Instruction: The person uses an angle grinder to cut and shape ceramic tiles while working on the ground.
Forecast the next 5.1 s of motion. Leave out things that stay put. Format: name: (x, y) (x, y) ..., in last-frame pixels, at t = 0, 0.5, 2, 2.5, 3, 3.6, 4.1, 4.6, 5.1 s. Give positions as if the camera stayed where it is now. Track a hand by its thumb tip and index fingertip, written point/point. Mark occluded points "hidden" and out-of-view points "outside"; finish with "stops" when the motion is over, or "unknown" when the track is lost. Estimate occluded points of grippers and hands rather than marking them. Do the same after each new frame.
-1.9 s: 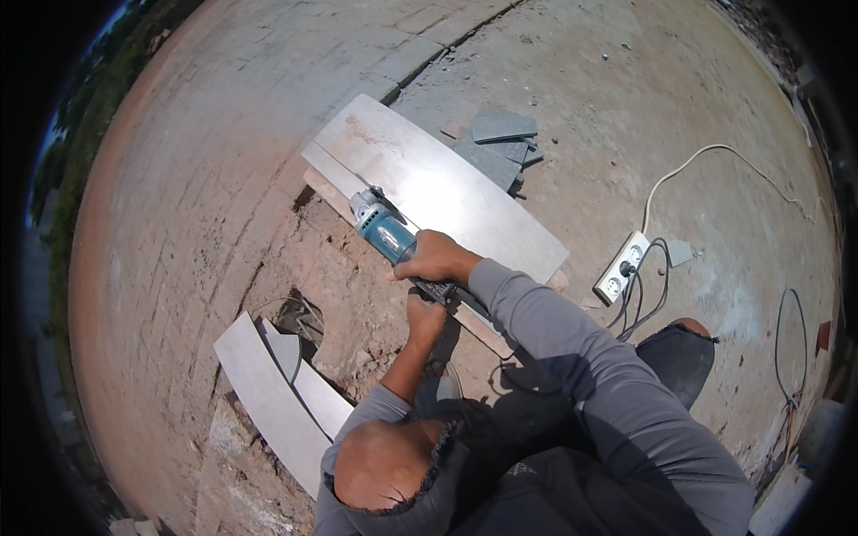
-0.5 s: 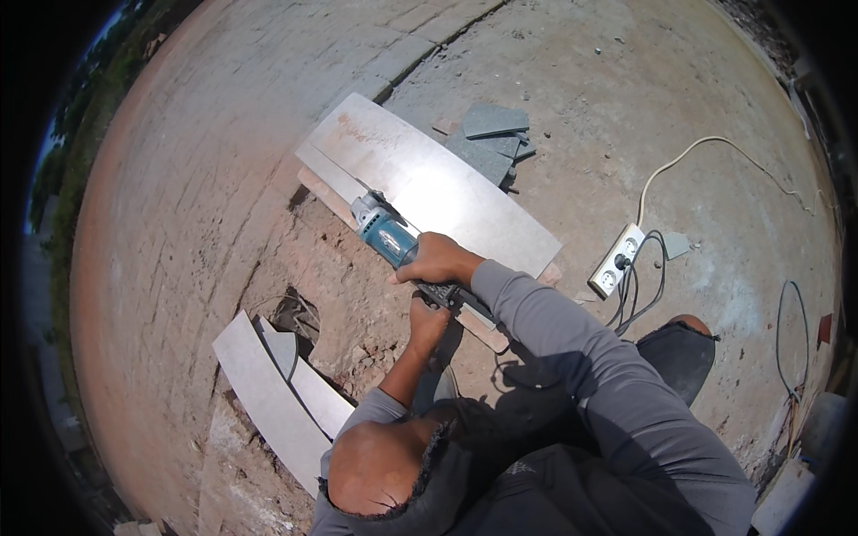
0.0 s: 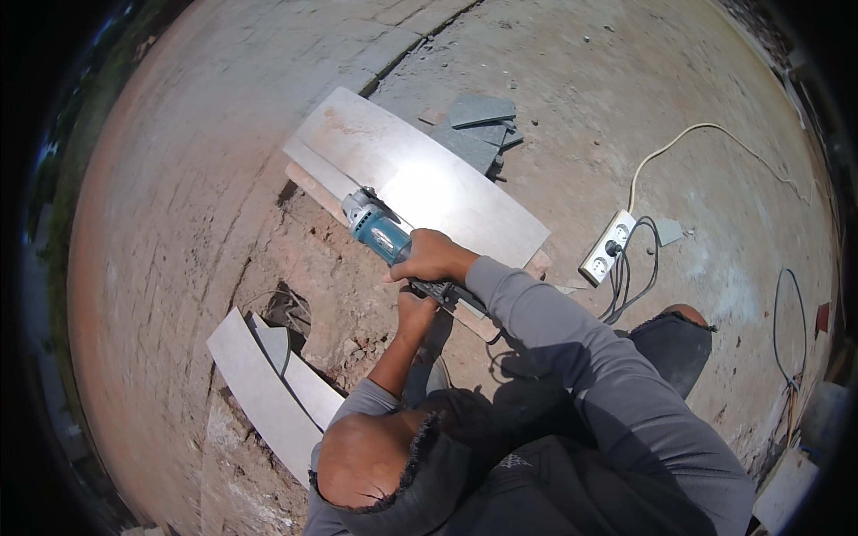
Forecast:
teal angle grinder: (385, 239) (390, 242) (402, 251) (404, 254) (405, 255) (493, 153) (637, 107) (718, 131) (733, 163)
left hand: (438, 292)/(432, 278) (435, 289)/(430, 276) (440, 300)/(434, 287) (443, 298)/(437, 289) (445, 297)/(437, 289) (520, 276)/(475, 217) (605, 216)/(589, 147) (487, 256)/(478, 203) (402, 240)/(397, 216)
right hand: (391, 279)/(419, 261) (396, 285)/(424, 266) (410, 296)/(440, 276) (413, 298)/(442, 277) (414, 298)/(441, 277) (476, 194)/(485, 199) (623, 115)/(605, 126) (711, 124)/(694, 127) (738, 155)/(714, 161)

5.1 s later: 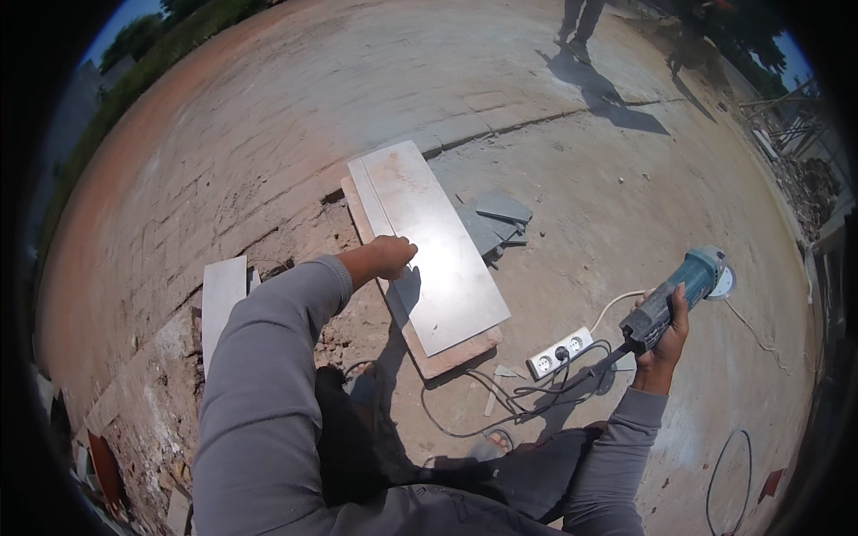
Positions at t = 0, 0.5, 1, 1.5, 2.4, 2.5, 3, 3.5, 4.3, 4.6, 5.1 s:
teal angle grinder: (678, 292) (665, 287) (659, 278) (654, 273) (648, 270) stops
left hand: (399, 274)/(405, 256) (461, 265)/(467, 237) (469, 266)/(467, 234) (472, 255)/(454, 234) (471, 255)/(452, 235) (470, 254)/(452, 234) (459, 251)/(442, 230) (452, 243)/(435, 220) (444, 243)/(429, 221) (444, 248)/(429, 224) (439, 251)/(423, 227)
right hand: (683, 285)/(662, 289) (671, 287)/(646, 291) (659, 279)/(636, 284) (652, 278)/(632, 282) (638, 273)/(626, 281) (637, 272)/(626, 280) (626, 269)/(617, 274) (621, 260)/(612, 266) (627, 264)/(616, 272) (626, 265)/(615, 269) (635, 266)/(620, 271)

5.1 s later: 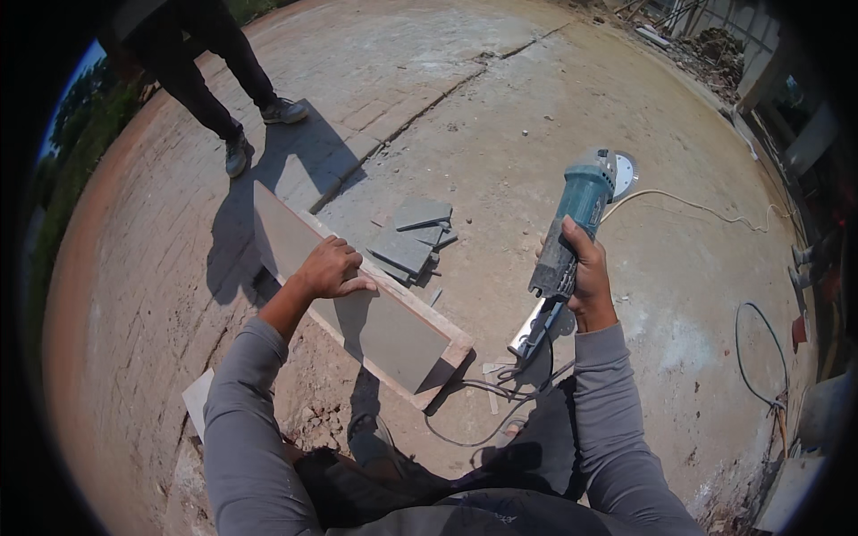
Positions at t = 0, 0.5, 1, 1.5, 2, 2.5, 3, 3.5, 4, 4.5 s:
teal angle grinder: (578, 218) (579, 213) (569, 217) (535, 217) (496, 245) (462, 253) (433, 260) (446, 248) (446, 251) (469, 250)
large pale ceramic tile: (346, 299) (336, 295) (326, 258) (324, 292) (339, 297) (333, 302) (333, 302) (333, 302) (333, 302) (340, 308)
left hand: (373, 290)/(349, 272) (368, 282)/(339, 268) (285, 209)/(284, 237) (318, 235)/(306, 265) (336, 240)/(319, 260) (394, 309)/(381, 277) (435, 339)/(421, 318) (440, 316)/(429, 324) (446, 310)/(431, 313) (261, 379)/(246, 395)
right hand: (569, 220)/(556, 230) (578, 215)/(562, 227) (566, 219)/(551, 231) (535, 224)/(518, 243) (495, 254)/(486, 271) (453, 258)/(451, 272) (418, 270)/(424, 275) (428, 259)/(435, 261) (435, 251)/(441, 257) (458, 255)/(463, 265)

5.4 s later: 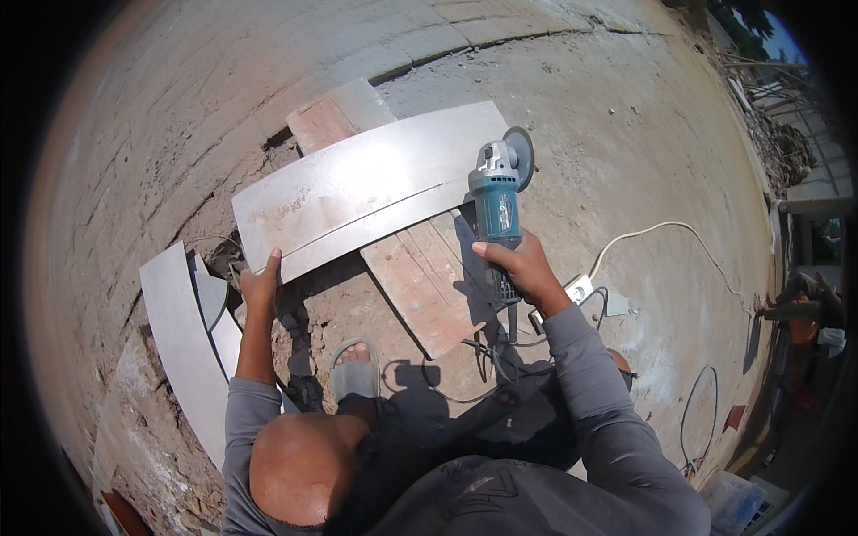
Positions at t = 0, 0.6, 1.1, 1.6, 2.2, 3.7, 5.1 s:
teal angle grinder: (499, 218) (426, 232) (427, 229) (427, 228) (427, 228) (436, 242) (431, 234)
right hand: (480, 249)/(487, 243) (415, 278)/(442, 257) (417, 275)/(442, 263) (420, 274)/(443, 262) (421, 275)/(443, 262) (430, 288)/(451, 276) (422, 280)/(445, 269)

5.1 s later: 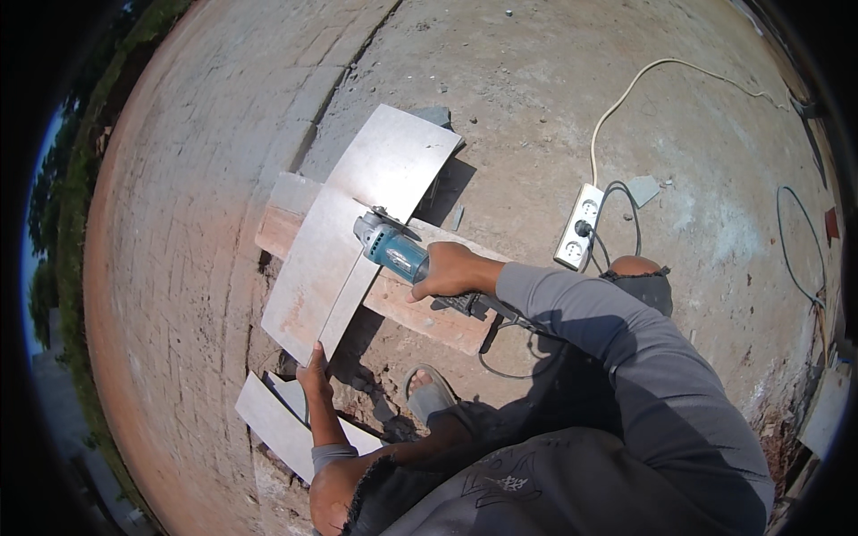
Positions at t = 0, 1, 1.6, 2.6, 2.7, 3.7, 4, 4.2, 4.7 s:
teal angle grinder: (402, 256) (413, 261) (407, 258) (403, 254) (403, 254) (487, 207) (515, 209) (530, 221) (491, 246)
narrow ceramic tile strip: hidden hidden hidden hidden hidden (368, 292) (415, 288) (435, 283) (434, 273)
left hand: (318, 344)/(312, 349) (316, 342)/(314, 351) (318, 343)/(311, 348) (318, 344)/(311, 345) (317, 344)/(311, 346) (372, 336)/(342, 325) (409, 329)/(382, 305) (429, 320)/(404, 293) (433, 301)/(414, 274)
right hand: (415, 300)/(439, 274) (429, 305)/(452, 278) (424, 302)/(447, 278) (417, 301)/(439, 274) (419, 300)/(440, 276) (489, 250)/(496, 234) (514, 256)/(521, 240) (526, 267)/(536, 249) (498, 292)/(515, 266)

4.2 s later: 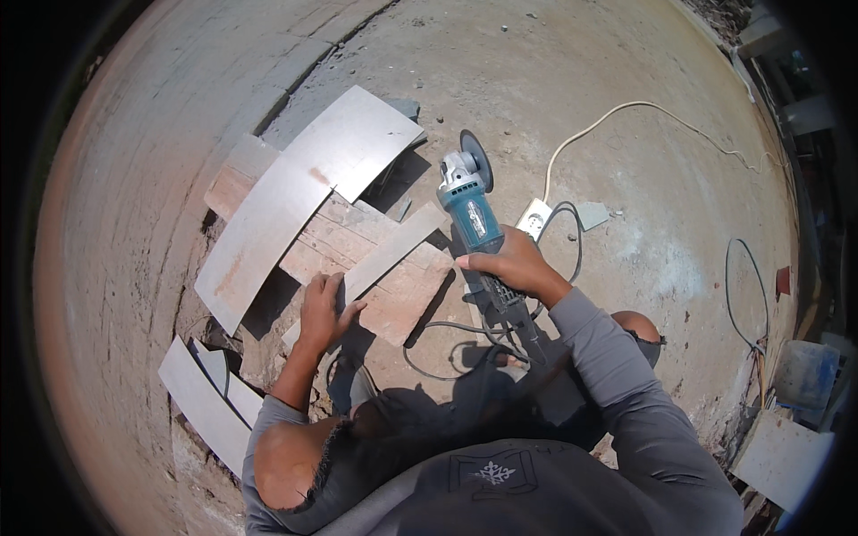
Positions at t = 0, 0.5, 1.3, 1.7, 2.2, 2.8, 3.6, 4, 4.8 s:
teal angle grinder: (476, 221) (433, 240) (430, 240) (429, 240) (436, 247) (439, 252) (433, 243) (437, 249) (442, 255)
left hand: (360, 306)/(339, 275) (366, 288)/(352, 257) stops
right hand: (464, 263)/(477, 250) (432, 286)/(453, 265) (431, 285)/(450, 264) (432, 285)/(451, 265) (438, 291)/(457, 270) (442, 298)/(462, 279) (436, 288)/(457, 271) (440, 293)/(459, 274) (443, 298)/(462, 283)

